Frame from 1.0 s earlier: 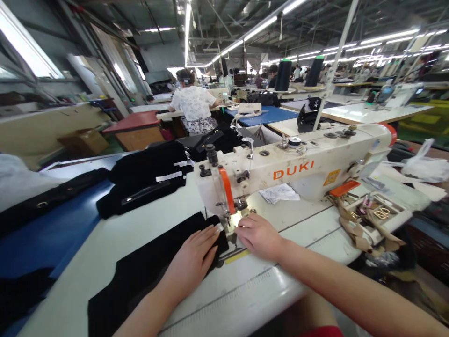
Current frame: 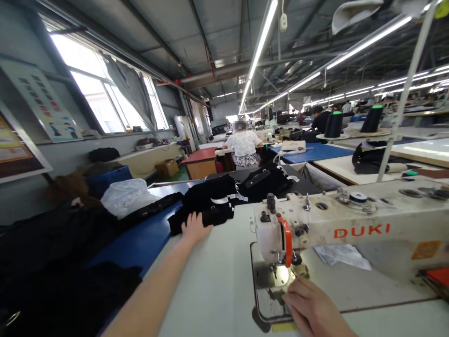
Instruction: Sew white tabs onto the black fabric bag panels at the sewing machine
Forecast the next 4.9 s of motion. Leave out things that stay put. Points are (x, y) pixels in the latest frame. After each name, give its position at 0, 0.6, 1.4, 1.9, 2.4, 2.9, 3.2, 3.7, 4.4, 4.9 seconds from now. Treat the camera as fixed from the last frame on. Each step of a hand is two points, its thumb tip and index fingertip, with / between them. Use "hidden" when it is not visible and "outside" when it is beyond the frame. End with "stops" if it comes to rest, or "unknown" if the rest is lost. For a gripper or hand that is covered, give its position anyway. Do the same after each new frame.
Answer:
black fabric bag panel: hidden outside outside outside outside (3, 262) (184, 310) (217, 306) (215, 295) (219, 290)
left hand: (211, 228)/(208, 217) (68, 322)/(57, 304) outside outside (48, 315)/(49, 325) outside (211, 302)/(210, 319) (258, 321)/(263, 292) (256, 308)/(256, 280) (254, 311)/(255, 281)
right hand: (292, 302)/(284, 311) (291, 319)/(284, 319) (291, 319)/(285, 320) (291, 320)/(283, 317) (292, 315)/(285, 320) (293, 313)/(286, 321) (291, 310)/(285, 317) (296, 294)/(288, 297) (351, 258)/(350, 261) (353, 257)/(351, 257)

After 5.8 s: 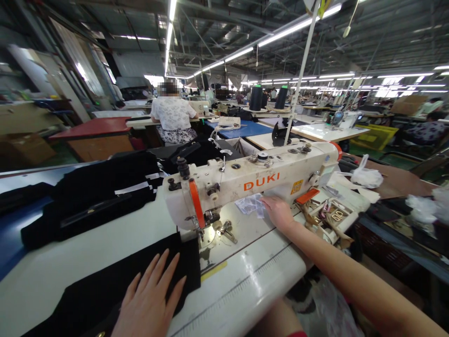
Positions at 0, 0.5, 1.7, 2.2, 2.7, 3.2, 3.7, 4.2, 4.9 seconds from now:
black fabric bag panel: (121, 292) (102, 325) (102, 323) (104, 321) (103, 320) (104, 320) (107, 319) (123, 304) (125, 299)
white fabric tab: (260, 208) hidden (176, 258) (179, 258) (178, 260) (178, 261) (177, 263) (183, 251) (183, 250)
left hand: (177, 284)/(178, 258) (189, 306)/(204, 282) (183, 267)/(194, 263) (184, 269)/(198, 263) (184, 268)/(197, 262) (184, 269)/(197, 263) (189, 276)/(197, 262) (201, 258)/(204, 244) (201, 258)/(204, 245)
right hand: (264, 202)/(259, 202) (205, 295)/(199, 296) (201, 297)/(197, 295) (201, 297)/(197, 294) (202, 296)/(197, 294) (202, 296)/(197, 295) (202, 266)/(202, 265) (209, 247)/(210, 249) (209, 250)/(210, 250)

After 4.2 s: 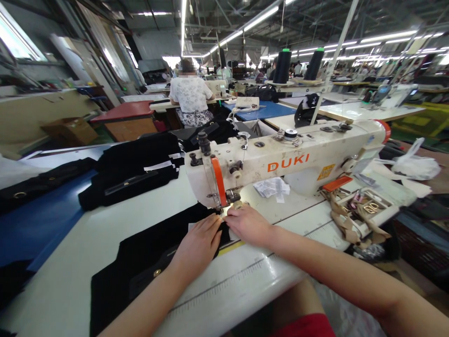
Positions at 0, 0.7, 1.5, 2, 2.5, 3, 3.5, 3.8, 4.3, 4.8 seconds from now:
black fabric bag panel: (156, 260) (157, 257) (152, 257) (123, 296) (124, 231) (124, 183) stops
black fabric bag panel: hidden hidden hidden hidden hidden hidden hidden hidden (122, 285) (144, 266)
white fabric tab: (203, 224) (203, 224) (199, 220) (181, 255) (170, 220) (161, 190) (154, 164) stops
left hand: (220, 231)/(222, 220) (220, 231)/(223, 220) (215, 231)/(217, 219) (137, 325)/(155, 285) unknown
right hand: (227, 223)/(228, 225) (227, 226)/(228, 226) (230, 224)/(230, 227) (230, 233)/(226, 238) (230, 231)/(225, 237) (230, 239)/(223, 243) (229, 243)/(224, 245) (226, 243)/(219, 248) (196, 258)/(198, 232) (258, 218)/(250, 216)

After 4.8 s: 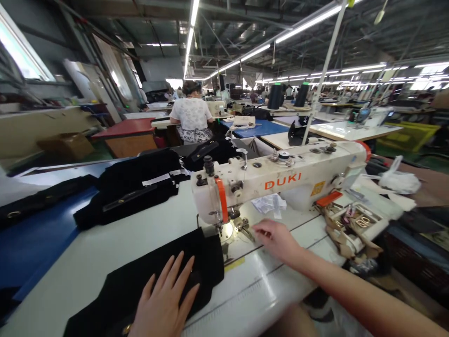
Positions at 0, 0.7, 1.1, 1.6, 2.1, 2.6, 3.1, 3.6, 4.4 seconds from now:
black fabric bag panel: (147, 286) (159, 275) (156, 279) (144, 305) (144, 305) (149, 294) stops
white fabric tab: hidden (279, 211) (281, 211) (229, 272) (221, 281) (212, 250) (207, 250) stops
left hand: (189, 286)/(194, 258) (194, 287)/(197, 256) (199, 295)/(201, 262) (224, 276)/(229, 279) (211, 296)/(222, 283) (214, 254)/(220, 252) (213, 256)/(221, 255) (214, 257)/(222, 255) (216, 261)/(223, 254)
right hand: (258, 234)/(250, 232) (282, 215)/(280, 216) (282, 214)/(279, 218) (236, 255)/(235, 265) (215, 277)/(220, 272) (227, 275)/(221, 273) (229, 282)/(222, 278) (229, 282)/(222, 277) (229, 255)/(227, 254)

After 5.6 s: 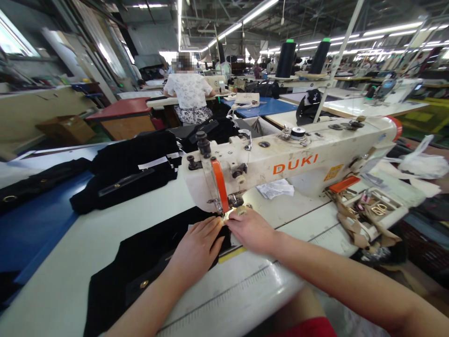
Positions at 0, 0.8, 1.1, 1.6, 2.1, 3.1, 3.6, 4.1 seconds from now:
black fabric bag panel: (154, 264) (157, 259) (138, 279) hidden hidden (119, 184) stops
white fabric tab: (204, 225) (200, 232) (199, 234) hidden hidden (155, 160) stops
left hand: (222, 237)/(224, 224) (221, 226)/(222, 216) (213, 249)/(217, 230) unknown
right hand: (229, 228)/(229, 229) (230, 227)/(231, 229) (233, 229)/(232, 232) (232, 242)/(229, 247) (234, 238)/(229, 244) (234, 248)/(228, 249) (234, 246)/(228, 249) (235, 244)/(227, 248)

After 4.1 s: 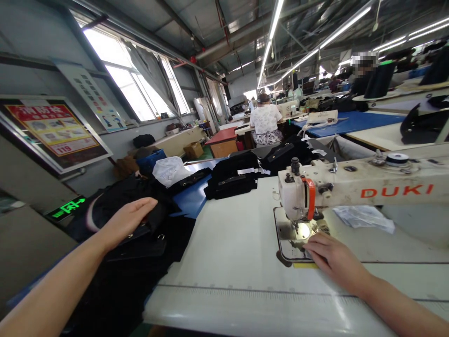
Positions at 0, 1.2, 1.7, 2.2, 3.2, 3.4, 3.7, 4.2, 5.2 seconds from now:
black fabric bag panel: (144, 213) (242, 257) (245, 245) (247, 239) (247, 247) stops
white fabric tab: hidden hidden hidden (370, 211) (295, 248) (293, 247) (290, 239) stops
left hand: (159, 200)/(154, 210) (268, 258)/(271, 240) (279, 253)/(284, 238) (281, 251)/(286, 234) (274, 259)/(285, 256) (277, 256)/(287, 253) (290, 254)/(300, 250) (288, 244)/(294, 246) (288, 244)/(295, 246)
right hand: (310, 249)/(302, 251) (290, 253)/(283, 250) (357, 232)/(342, 227) (363, 218)/(365, 210) (299, 240)/(296, 242) (292, 243)/(295, 243) (285, 237)/(287, 239) (304, 262)/(298, 261) (304, 268)/(296, 263)

